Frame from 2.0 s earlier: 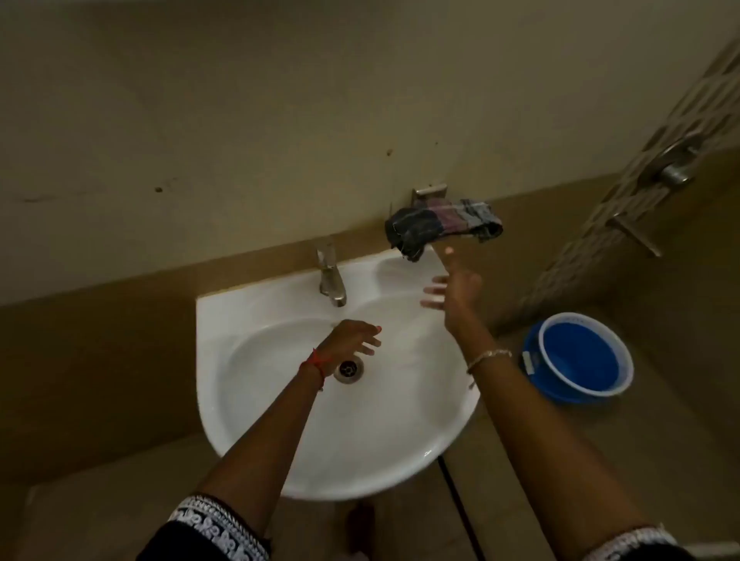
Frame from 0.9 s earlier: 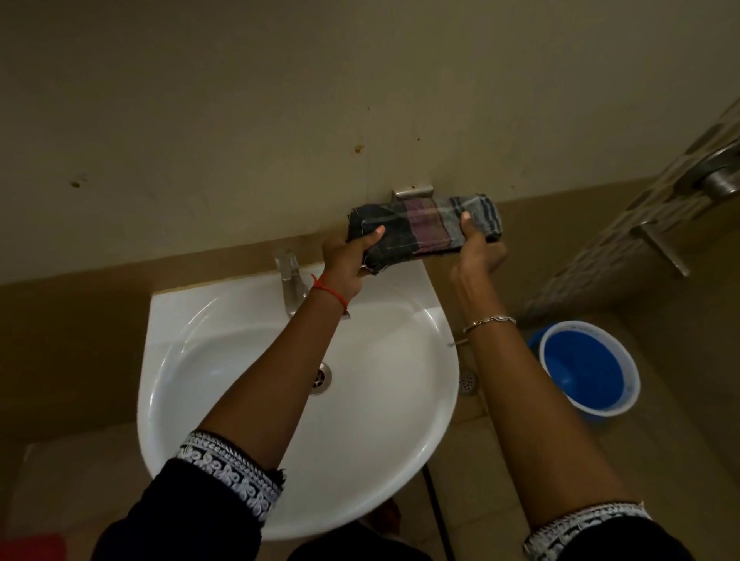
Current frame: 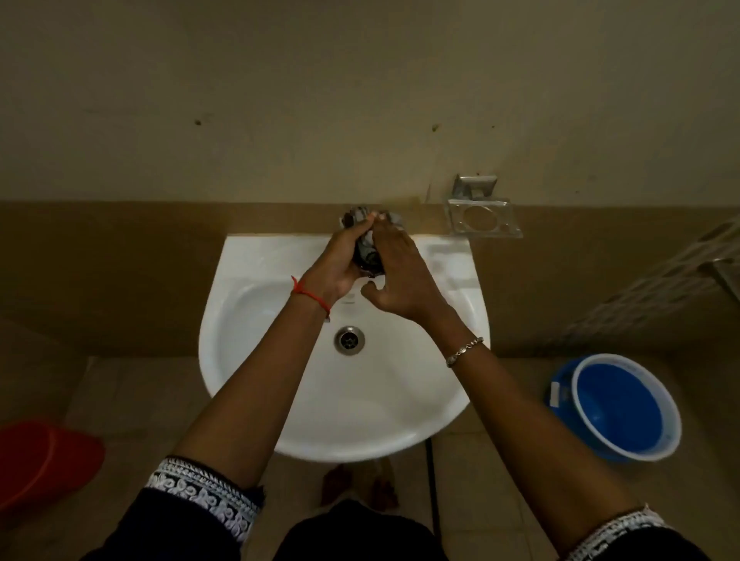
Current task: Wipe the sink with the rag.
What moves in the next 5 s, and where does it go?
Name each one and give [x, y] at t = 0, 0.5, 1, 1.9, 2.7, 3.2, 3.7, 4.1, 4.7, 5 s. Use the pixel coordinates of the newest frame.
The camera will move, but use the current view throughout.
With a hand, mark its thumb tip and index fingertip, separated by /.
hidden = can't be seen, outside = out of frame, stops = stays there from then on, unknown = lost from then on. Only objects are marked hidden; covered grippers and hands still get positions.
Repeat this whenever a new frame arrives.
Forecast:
dark plaid rag: [367, 243] [283, 289] [287, 240] [229, 248] [207, 274] [203, 285] [189, 374] [238, 424] [334, 456] [300, 432]
left hand: [374, 216]/[392, 220] [277, 264]/[299, 275] [214, 310]/[214, 315] [238, 318]/[216, 299] [196, 288]/[228, 285] [156, 297]/[218, 295] [208, 309]/[225, 314] [210, 326]/[213, 318] [205, 329]/[198, 318] [203, 331]/[198, 316]
right hand: [362, 279]/[371, 224] [299, 299]/[288, 267] [302, 257]/[314, 232] [244, 267]/[241, 238] [219, 297]/[220, 266] [216, 305]/[209, 281] [214, 389]/[198, 379] [260, 426]/[233, 408] [358, 456]/[323, 437] [324, 429]/[320, 427]

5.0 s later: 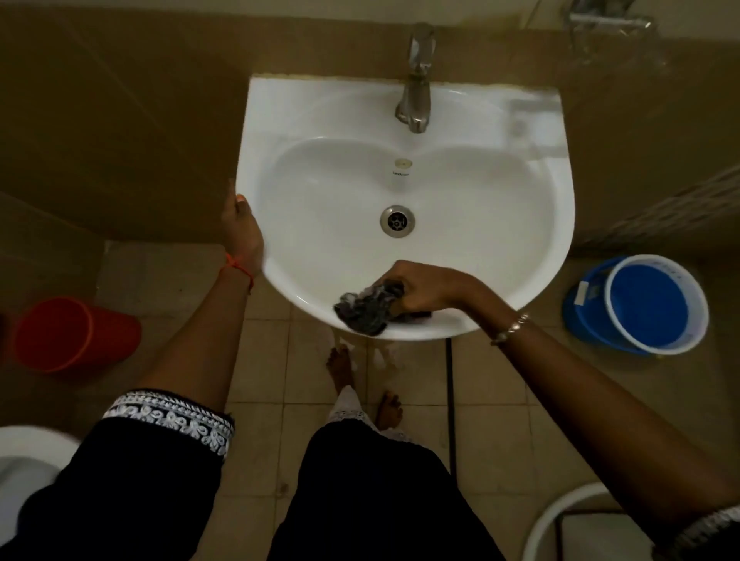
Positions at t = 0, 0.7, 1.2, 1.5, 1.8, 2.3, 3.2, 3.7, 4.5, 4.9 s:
dark plaid rag: [370, 308] [286, 172] [286, 166] [377, 180] [317, 179] [324, 135] [360, 86] [399, 142] [445, 92] [459, 104]
right hand: [387, 308]/[381, 307] [291, 183]/[296, 170] [291, 179]/[298, 154] [380, 188]/[386, 194] [324, 191]/[328, 184] [333, 161]/[313, 145] [376, 106]/[370, 117] [416, 163]/[398, 127] [435, 100]/[432, 87] [467, 115]/[468, 85]

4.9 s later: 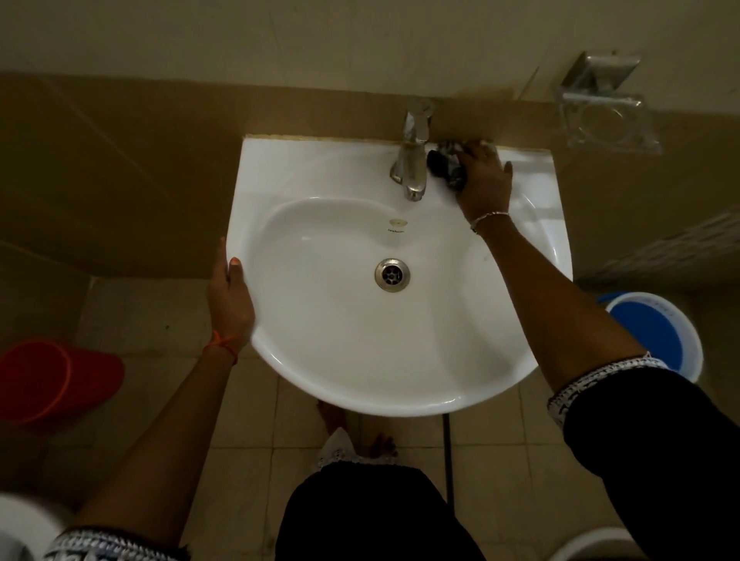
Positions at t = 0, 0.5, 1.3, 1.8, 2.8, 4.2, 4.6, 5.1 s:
dark plaid rag: [452, 163] [407, 208] [302, 228] [321, 234] [406, 363] [390, 292] [349, 253] [374, 246]
right hand: [461, 174]/[461, 145] [392, 233]/[422, 202] [295, 251]/[309, 233] [331, 248]/[323, 240] [417, 341]/[399, 364] [400, 295]/[394, 292] [343, 251]/[344, 251] [389, 283]/[393, 288]

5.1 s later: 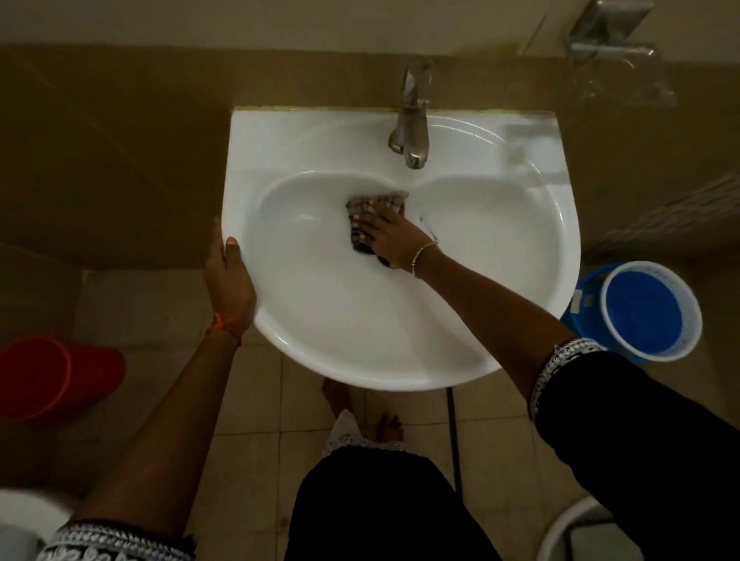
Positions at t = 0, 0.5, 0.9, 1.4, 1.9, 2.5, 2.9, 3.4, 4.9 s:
dark plaid rag: [375, 222] [398, 240] [392, 286] [448, 349] [427, 231] [480, 325] [435, 336] [423, 378] [446, 117]
right hand: [391, 259]/[395, 265] [412, 235]/[403, 222] [403, 277]/[390, 273] [469, 344]/[449, 346] [415, 244]/[427, 248] [487, 322]/[481, 309] [465, 335]/[425, 322] [424, 398]/[403, 395] [426, 188]/[422, 161]

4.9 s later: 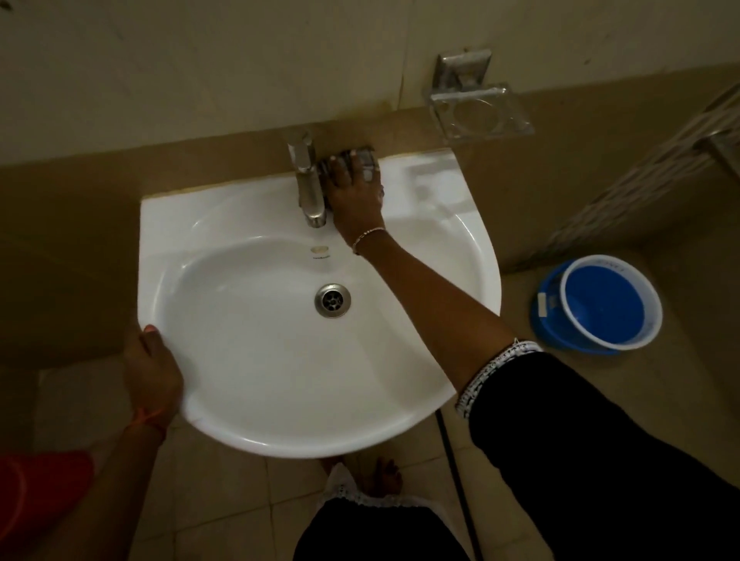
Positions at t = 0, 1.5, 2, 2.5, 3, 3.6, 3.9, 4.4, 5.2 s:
dark plaid rag: [349, 170] [486, 302] [371, 187] [473, 249] [357, 240] [415, 249] [462, 280] [368, 285] [291, 423]
right hand: [346, 237]/[338, 212] [496, 310]/[486, 292] [375, 201]/[356, 181] [467, 273]/[464, 260] [403, 284]/[389, 280] [403, 277]/[399, 267] [410, 293]/[414, 289] [373, 281]/[358, 277] [294, 423]/[278, 416]

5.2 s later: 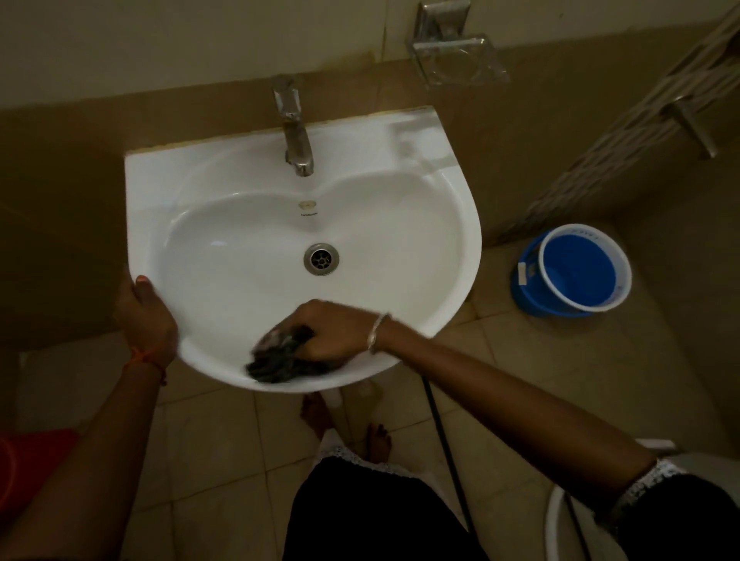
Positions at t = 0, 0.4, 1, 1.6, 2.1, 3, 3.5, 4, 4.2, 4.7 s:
dark plaid rag: [287, 356] [326, 389] [477, 290] [482, 161] [440, 126] [370, 383] [208, 389] [106, 262] [107, 214] [116, 187]
left hand: [137, 277]/[135, 265] [136, 277]/[135, 267] [135, 277]/[138, 280] [139, 278]/[134, 268] [141, 279]/[140, 271] [119, 307]/[161, 286] [73, 327]/[146, 303] [46, 328]/[105, 314] [55, 298]/[109, 289] [98, 249]/[148, 247]
right hand: [289, 355]/[273, 351] [332, 428]/[313, 411] [480, 311]/[466, 304] [502, 162]/[491, 150] [457, 126]/[450, 119] [352, 405]/[346, 366] [212, 404]/[206, 385] [101, 262]/[106, 259] [102, 221]/[101, 206] [113, 199]/[109, 167]

